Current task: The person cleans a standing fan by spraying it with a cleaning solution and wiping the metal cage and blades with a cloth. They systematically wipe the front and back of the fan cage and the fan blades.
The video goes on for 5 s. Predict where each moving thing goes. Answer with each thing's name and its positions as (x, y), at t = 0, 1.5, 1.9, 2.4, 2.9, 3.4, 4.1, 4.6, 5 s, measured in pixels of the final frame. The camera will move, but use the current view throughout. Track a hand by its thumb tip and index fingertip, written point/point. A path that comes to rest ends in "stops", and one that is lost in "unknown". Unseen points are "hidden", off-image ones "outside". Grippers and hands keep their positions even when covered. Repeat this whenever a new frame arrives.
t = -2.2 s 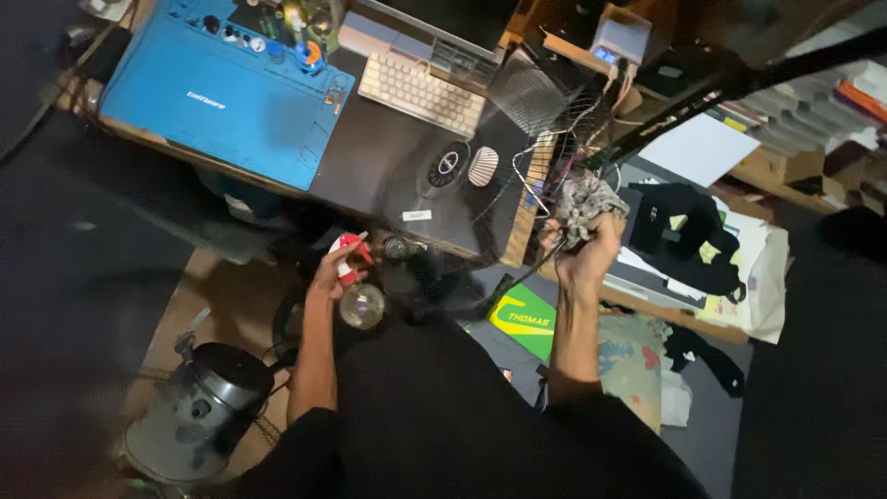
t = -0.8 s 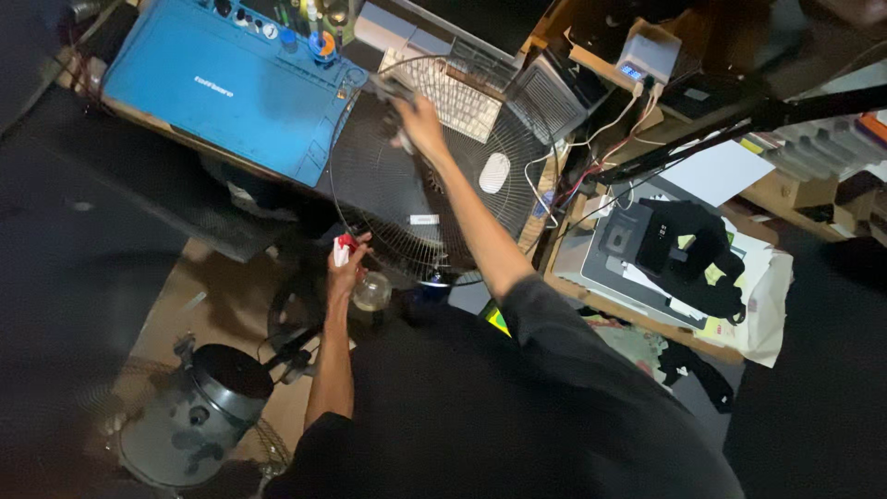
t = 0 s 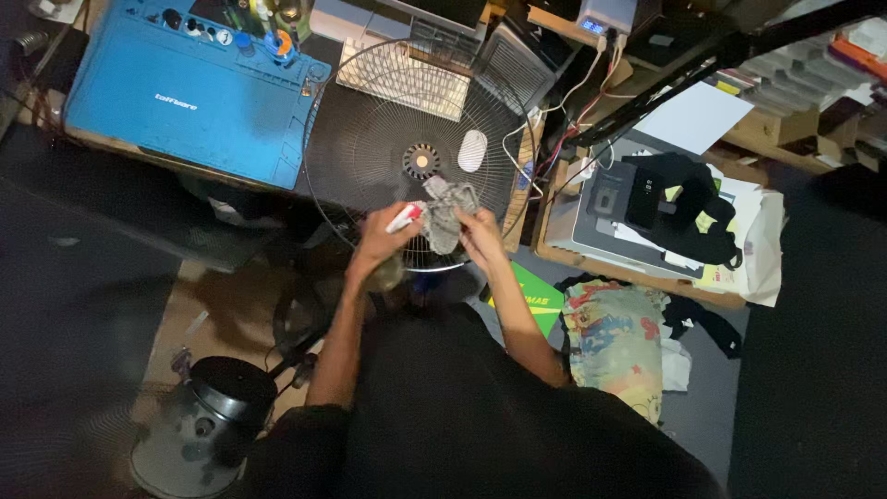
clear spray bottle with red and white trigger: (392, 252) (382, 284) stops
gray cleaning cloth: (446, 215) (443, 180) (463, 208) (461, 175) (438, 162) (456, 230) (453, 229) (431, 206) (431, 217)
round black wire fan cage: (420, 157) (431, 168) (436, 174) (432, 168) (426, 165) stops
left hand: (421, 221)/(415, 215) (375, 234)/(378, 240) stops
right hand: (458, 206)/(462, 213) (460, 194)/(449, 180) (470, 222)/(464, 211) (472, 167)/(474, 164) (463, 162)/(452, 155) (470, 247)/(469, 241) (469, 243)/(462, 223) (437, 218)/(437, 214) (447, 218)/(437, 210)

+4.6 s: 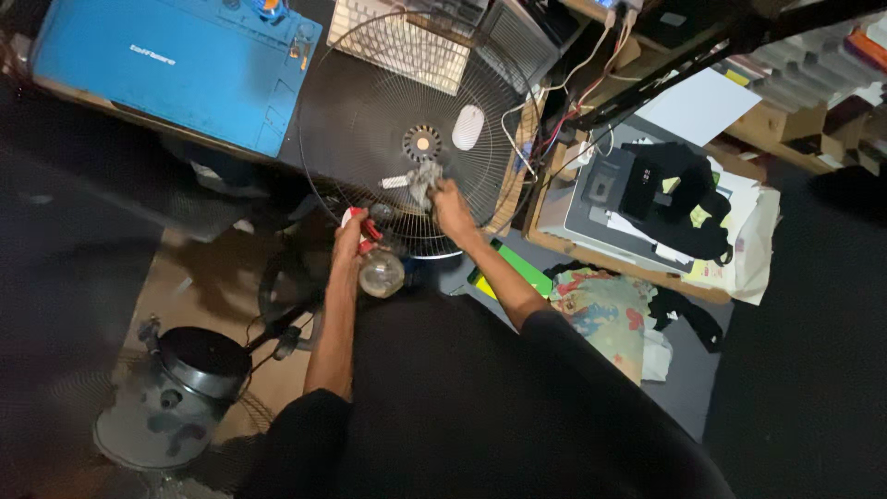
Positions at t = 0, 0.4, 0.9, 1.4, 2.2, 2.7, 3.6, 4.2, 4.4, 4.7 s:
clear spray bottle with red and white trigger: (376, 261) (376, 259) (378, 264) (366, 233) (380, 199) (392, 196) (380, 195) stops
gray cleaning cloth: (425, 183) (425, 194) (403, 229) (409, 160) (435, 150) (421, 184) (472, 149) (438, 162) (463, 169) (431, 134)
round black wire fan cage: (420, 139) (421, 135) (417, 138) (421, 129) (420, 129) (414, 136) (406, 129) stops
left hand: (365, 207)/(371, 216) (367, 207)/(373, 219) (367, 212)/(373, 221) (375, 175)/(370, 170) (410, 155)/(400, 152) (427, 153)/(416, 152) (416, 148)/(402, 135) (423, 153)/(411, 143) stops
right hand: (431, 196)/(431, 192) (442, 196)/(431, 188) (428, 235)/(414, 227) (422, 174)/(414, 158) (445, 173)/(439, 162) (434, 209)/(421, 198) (472, 153)/(475, 145) (453, 173)/(441, 162) (471, 162)/(463, 158) (442, 146)/(428, 135)

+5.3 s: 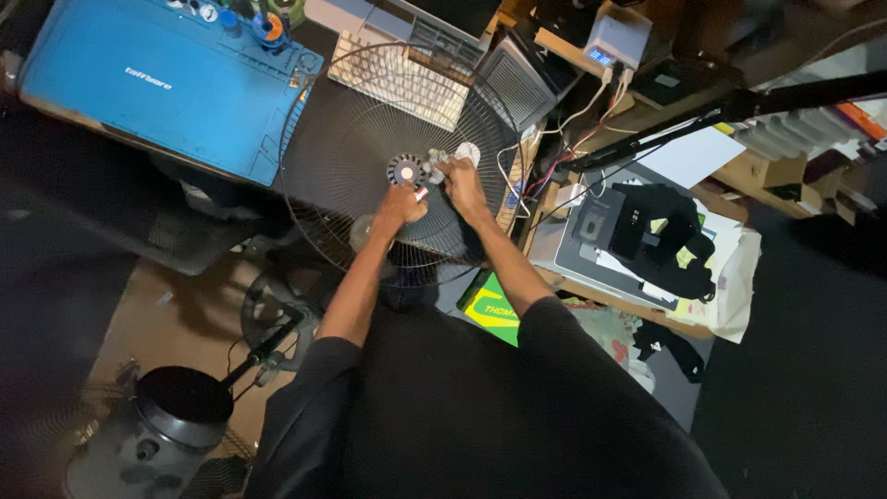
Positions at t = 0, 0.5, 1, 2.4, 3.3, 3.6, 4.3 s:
gray cleaning cloth: (439, 165) (469, 173) (487, 212) (438, 237) (409, 228) (413, 268) (412, 267)
right hand: (449, 178)/(438, 162) (484, 189)/(477, 180) (489, 210)/(491, 210) (445, 241)/(443, 232) (422, 219)/(416, 219) (431, 275)/(412, 268) (427, 269)/(412, 265)

